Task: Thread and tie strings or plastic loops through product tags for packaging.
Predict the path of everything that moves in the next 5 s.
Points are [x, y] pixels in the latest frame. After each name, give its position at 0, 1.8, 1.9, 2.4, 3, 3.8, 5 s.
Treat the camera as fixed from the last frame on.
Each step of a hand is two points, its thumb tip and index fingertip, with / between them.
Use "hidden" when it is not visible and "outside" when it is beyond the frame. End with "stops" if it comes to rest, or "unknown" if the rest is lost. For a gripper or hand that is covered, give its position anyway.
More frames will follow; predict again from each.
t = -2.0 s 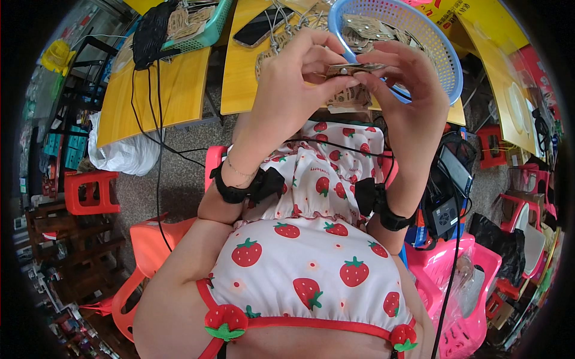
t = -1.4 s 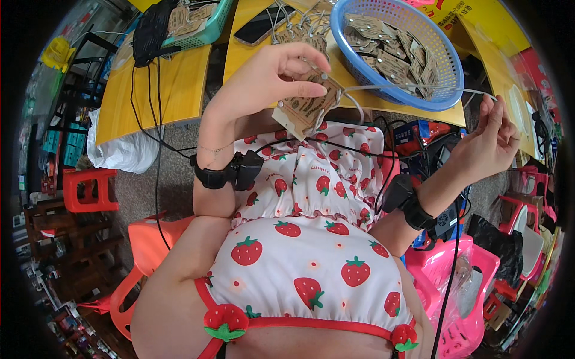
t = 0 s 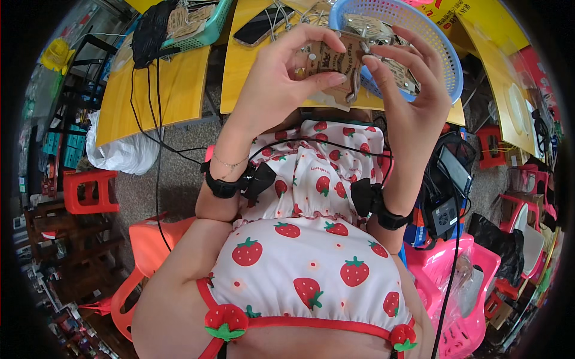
brown cardboard tag: [331, 68] [324, 107] [323, 105] [299, 86] [290, 84] [308, 120] [350, 95]
gray string: [358, 63] [360, 101] [360, 98] [340, 58] [323, 55] [337, 75] [331, 89]
left hand: [340, 81]/[337, 47] [326, 115]/[346, 81] [327, 108]/[346, 68] [305, 70]/[323, 38] [296, 57]/[324, 35] [325, 122]/[345, 78] [350, 112]/[370, 65]
right hand: [373, 63]/[380, 50] [399, 86]/[394, 82] [393, 87]/[389, 82] [368, 71]/[365, 56] [368, 53]/[356, 36] [370, 78]/[366, 61] [371, 75]/[380, 58]

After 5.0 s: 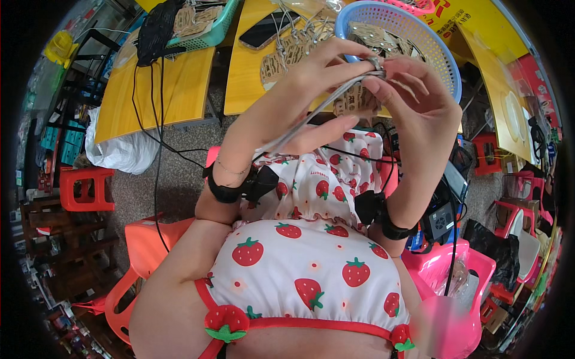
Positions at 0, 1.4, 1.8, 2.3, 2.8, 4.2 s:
brown cardboard tag: [355, 101] [313, 91] [308, 108] [317, 109] [315, 139] [356, 116]
gray string: [337, 94] [349, 75] [346, 94] [355, 88] [368, 101] [361, 101]
left hand: [354, 116]/[375, 72] [330, 108]/[338, 83] [327, 116]/[335, 91] [344, 109]/[341, 93] [334, 160]/[364, 125] [368, 128]/[385, 67]
right hand: [376, 82]/[384, 66] [371, 96]/[370, 79] [371, 94]/[367, 84] [365, 88]/[366, 73] [404, 81]/[404, 65] [387, 87]/[390, 75]

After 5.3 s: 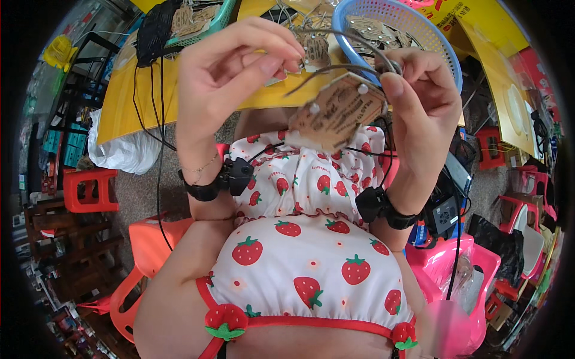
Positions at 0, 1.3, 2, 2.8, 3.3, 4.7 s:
brown cardboard tag: [338, 111] [337, 110] [353, 103] [339, 144] [347, 164] [346, 162]
gray string: [368, 56] [351, 81] [375, 84] [378, 121] [368, 135] [372, 127]
left hand: [276, 68]/[295, 51] [335, 88]/[348, 50] [369, 115]/[339, 41] [334, 104]/[323, 74] [328, 129]/[342, 104] [335, 111]/[339, 86]
right hand: [385, 82]/[400, 74] [365, 73]/[366, 55] [386, 74]/[389, 51] [380, 106]/[390, 102] [363, 123]/[378, 105] [357, 118]/[362, 97]

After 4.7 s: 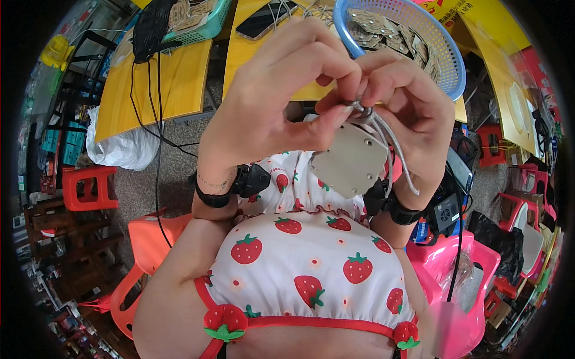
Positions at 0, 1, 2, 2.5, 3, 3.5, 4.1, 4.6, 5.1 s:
brown cardboard tag: [349, 160] [321, 150] [299, 112] [302, 117] [297, 147] [302, 152] [300, 157] [288, 147] [300, 79]
gray string: [376, 124] [319, 107] [305, 54] [302, 58] [285, 85] [276, 78] [278, 80] [271, 73] [302, 36]
left hand: [337, 106]/[341, 80] [303, 104]/[316, 82] [282, 8]/[302, 27] [278, 10]/[285, 36] [253, 6]/[246, 37] [238, 9]/[229, 29] [238, 9]/[230, 28] [229, 6]/[222, 29] [263, 20]/[295, 30]
right hand: [360, 114]/[365, 92] [334, 99]/[327, 84] [308, 96]/[306, 44] [314, 105]/[309, 58] [303, 134]/[289, 88] [306, 137]/[290, 100] [305, 139]/[288, 104] [290, 134]/[276, 108] [320, 88]/[309, 51]

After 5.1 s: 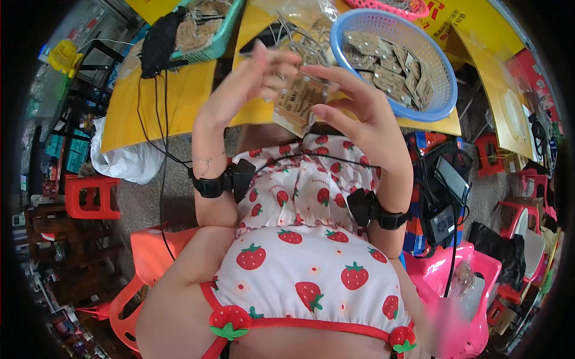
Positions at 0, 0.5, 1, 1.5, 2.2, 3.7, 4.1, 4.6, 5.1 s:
brown cardboard tag: [300, 102] [267, 39] [282, 81] [271, 82] stops
gray string: [301, 63] [276, 15] [281, 33] [282, 44] stops
left hand: [267, 47]/[295, 55] [255, 51]/[250, 43] [306, 55]/[299, 50] [266, 67]/[256, 42] [283, 52]/[262, 28] [284, 51]/[264, 28] [287, 16]/outside outside outside
right hand: [318, 111]/[308, 76] [395, 70]/[404, 48] [397, 83]/[402, 73] [387, 97]/[394, 73] [385, 94]/[392, 72] [389, 86]/[397, 59] [388, 77]/[398, 54] [369, 72]/[382, 51] [367, 74]/[378, 50]

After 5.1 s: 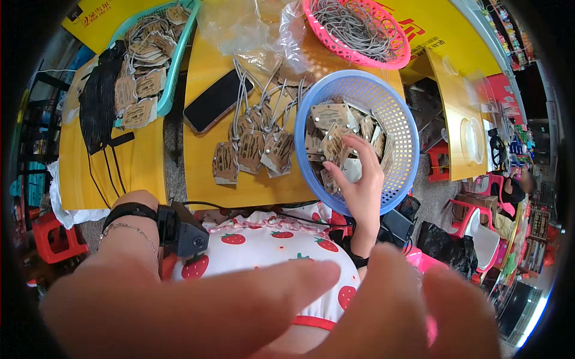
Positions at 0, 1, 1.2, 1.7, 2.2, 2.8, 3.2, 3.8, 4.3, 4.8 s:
gray string: hidden hidden hidden [423, 1] [333, 271] [345, 257] [342, 252] hidden hidden hidden
brown cardboard tag: hidden hidden [362, 167] [380, 189] [348, 212] hidden hidden hidden [349, 235] [329, 240]
left hand: [409, 237]/[420, 205] [325, 58]/[334, 51] [321, 54]/[331, 45] [371, 21]/outside [329, 254]/[358, 239] [329, 247]/[337, 249] [327, 246]/[334, 248] [338, 222]/[344, 191] [347, 255]/[352, 221] [319, 250]/[318, 222]
right hand: [330, 166]/[348, 140] [355, 179]/[379, 156] [358, 183]/[380, 162] [369, 188]/[387, 183] [353, 247]/[348, 210] [364, 75]/[360, 75] [368, 76]/[362, 75] [375, 95]/[366, 105] [379, 247]/[375, 244] [362, 260]/[358, 253]

